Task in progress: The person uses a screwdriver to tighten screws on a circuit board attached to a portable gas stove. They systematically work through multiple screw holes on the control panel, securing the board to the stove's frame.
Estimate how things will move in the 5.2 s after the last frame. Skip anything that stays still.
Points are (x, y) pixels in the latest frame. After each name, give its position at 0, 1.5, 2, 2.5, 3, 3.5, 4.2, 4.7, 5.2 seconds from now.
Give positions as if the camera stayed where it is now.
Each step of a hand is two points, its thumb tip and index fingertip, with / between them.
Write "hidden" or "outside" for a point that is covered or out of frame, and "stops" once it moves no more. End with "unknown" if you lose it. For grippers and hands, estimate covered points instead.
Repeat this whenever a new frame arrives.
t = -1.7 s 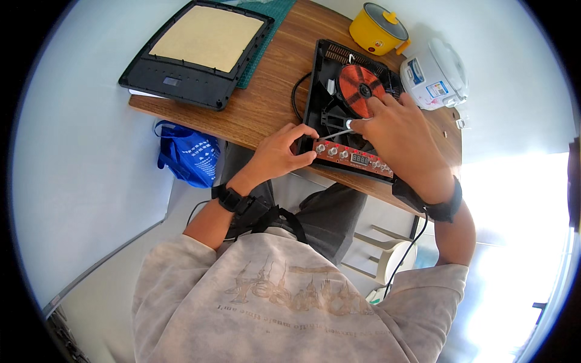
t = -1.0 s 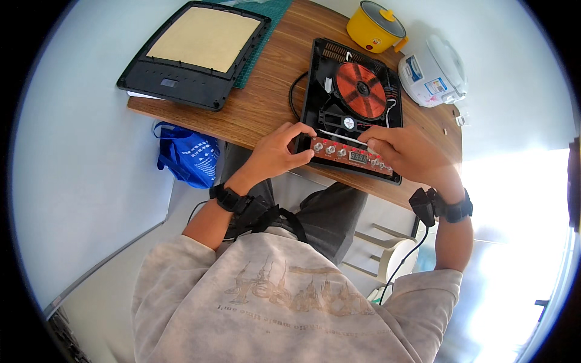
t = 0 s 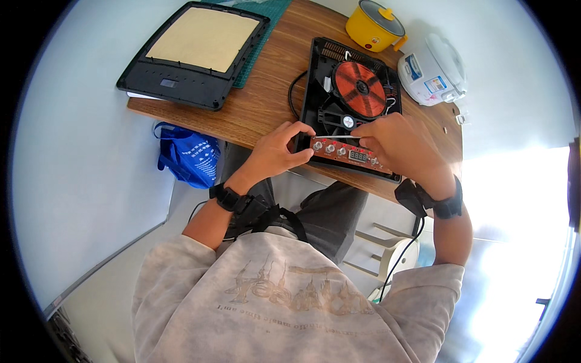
grey and white screwdriver: (354, 137) (388, 150) (391, 156) (391, 159) (389, 161) (370, 159) (366, 153) stops
left hand: (309, 153)/(308, 136) (309, 135)/(304, 132) (308, 136)/(303, 130) (304, 135)/(305, 132) (305, 136)/(304, 131) (305, 149)/(302, 134) stops
right hand: (367, 141)/(360, 140) (395, 159)/(388, 146) (394, 163)/(388, 150) (393, 164)/(389, 153) (390, 166)/(385, 156) (368, 166)/(370, 152) (363, 157)/(364, 147) stops

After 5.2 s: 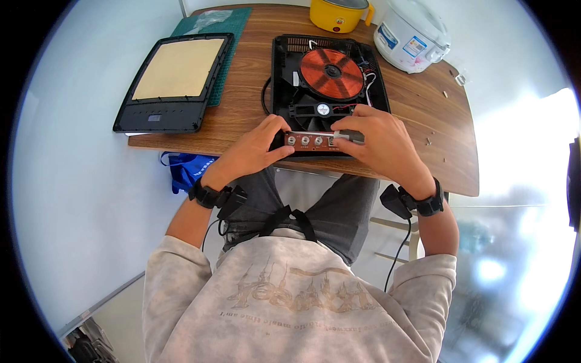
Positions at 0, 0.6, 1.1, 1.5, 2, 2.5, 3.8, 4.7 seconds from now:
grey and white screwdriver: (342, 135) (333, 137) (317, 129) (308, 124) (299, 103) (281, 92) (289, 100) (300, 91)
left hand: (289, 150)/(285, 133) (291, 150)/(288, 132) (286, 139)/(286, 131) (284, 132)/(287, 128) (283, 133)/(286, 127) (282, 133)/(284, 128) (284, 133)/(286, 125) (285, 140)/(286, 131)
right hand: (337, 142)/(338, 129) (331, 142)/(335, 137) (325, 134)/(323, 126) (310, 126)/(306, 113) (287, 91)/(314, 77) (276, 100)/(270, 65) (308, 99)/(274, 77) (318, 86)/(299, 59)

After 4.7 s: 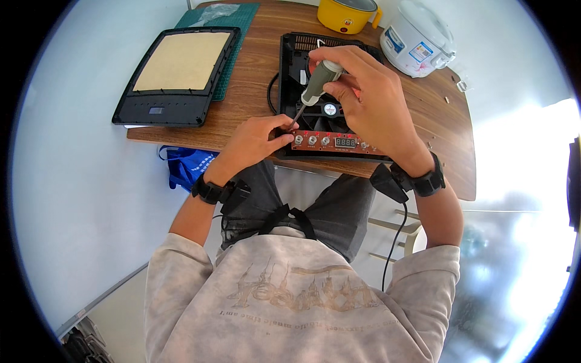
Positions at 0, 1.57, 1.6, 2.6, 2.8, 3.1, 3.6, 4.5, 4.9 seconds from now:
grey and white screwdriver: (314, 91) (319, 93) (319, 93) (321, 90) (321, 91) (313, 98) (297, 90) (319, 103) (351, 141)
left hand: (290, 138)/(291, 129) (290, 139)/(291, 128) (290, 139)/(291, 128) (290, 139)/(289, 127) (290, 140)/(289, 128) (290, 139)/(290, 130) (290, 139)/(291, 129) (294, 140)/(293, 128) (299, 149)/(295, 129)
right hand: (332, 87)/(316, 58) (337, 88)/(320, 53) (337, 88)/(320, 53) (338, 85)/(325, 52) (338, 85)/(325, 52) (315, 94)/(310, 61) (297, 92)/(296, 56) (310, 114)/(317, 84) (353, 147)/(364, 133)

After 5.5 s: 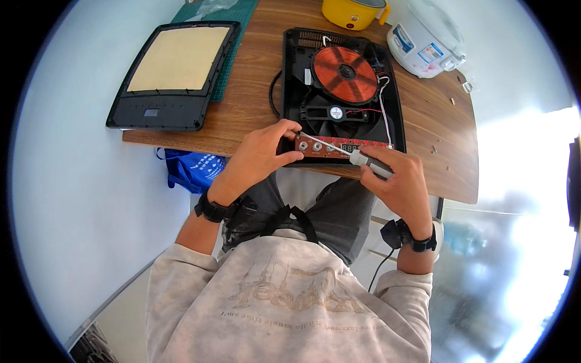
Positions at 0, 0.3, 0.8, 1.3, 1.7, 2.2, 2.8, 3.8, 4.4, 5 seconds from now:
grey and white screwdriver: (361, 161) (359, 160) (358, 159) (350, 158) (329, 137) (315, 120) (303, 98) (312, 106) (320, 102) (312, 107)
right hand: (367, 168)/(365, 149) (365, 168)/(364, 149) (363, 169)/(361, 149) (357, 165)/(355, 147) (339, 149)/(333, 131) (304, 108)/(332, 96) (294, 104)/(303, 74) (303, 119)/(308, 88) (305, 114)/(315, 78) (304, 116)/(309, 87)

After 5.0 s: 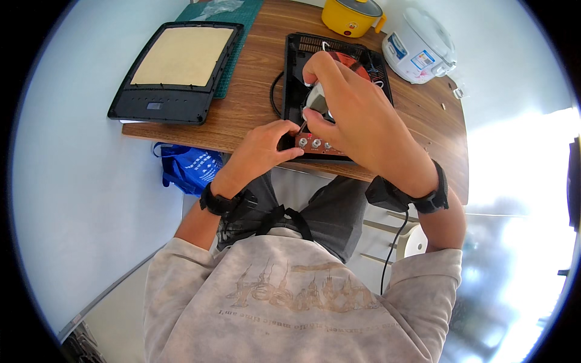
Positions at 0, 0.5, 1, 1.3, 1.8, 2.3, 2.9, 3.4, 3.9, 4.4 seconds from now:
grey and white screwdriver: (316, 102) (335, 115) (403, 164) (402, 176) (434, 203) (377, 194) (419, 123) (412, 121) (412, 146) (390, 161)
red control circuit board: (330, 147) (330, 147) (330, 147) (330, 147) (330, 147) (330, 147) (330, 147) (337, 146) (342, 132) (342, 134)
left hand: (300, 152)/(293, 132) (299, 150)/(295, 133) (292, 135)/(290, 131) (294, 136)/(288, 132) (327, 159)/(322, 154) (353, 175)/(347, 176) (302, 141)/(304, 132) (297, 153)/(305, 132) (305, 129)/(311, 115) (316, 134)/(320, 116)
right hand: (307, 111)/(313, 84) (343, 128)/(341, 100) (406, 173)/(424, 157) (404, 185)/(423, 170) (421, 199)/(425, 193) (361, 186)/(365, 181) (412, 124)/(415, 125) (409, 122)/(412, 122) (403, 140)/(402, 138) (379, 159)/(382, 145)

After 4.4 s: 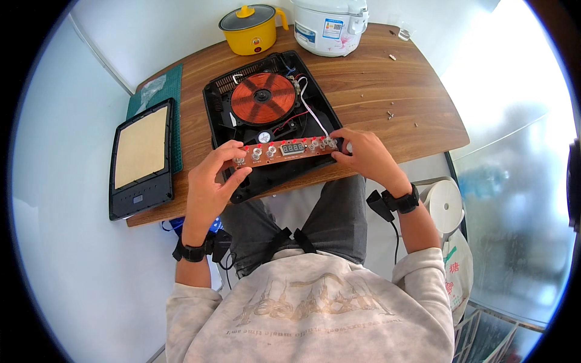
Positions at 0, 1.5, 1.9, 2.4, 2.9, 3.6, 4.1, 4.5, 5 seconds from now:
grey and white screwdriver: (349, 148) (361, 152) (367, 157) (371, 159) (376, 148) (324, 106) (321, 106) (327, 103) (319, 105)
red control circuit board: (287, 150) (295, 163) stops
left hand: (248, 170)/(242, 153) (255, 192)/(255, 180) (252, 191)/(250, 180) (249, 155)/(246, 142) (246, 146)/(246, 138) (245, 150)/(250, 141) stops
right hand: (335, 154)/(333, 137) (345, 151)/(344, 144) (352, 155)/(351, 146) (366, 165)/(366, 139) (371, 148)/(379, 127) (333, 104)/(335, 92) (333, 104)/(331, 92) (340, 99)/(337, 87) (334, 101)/(328, 89)

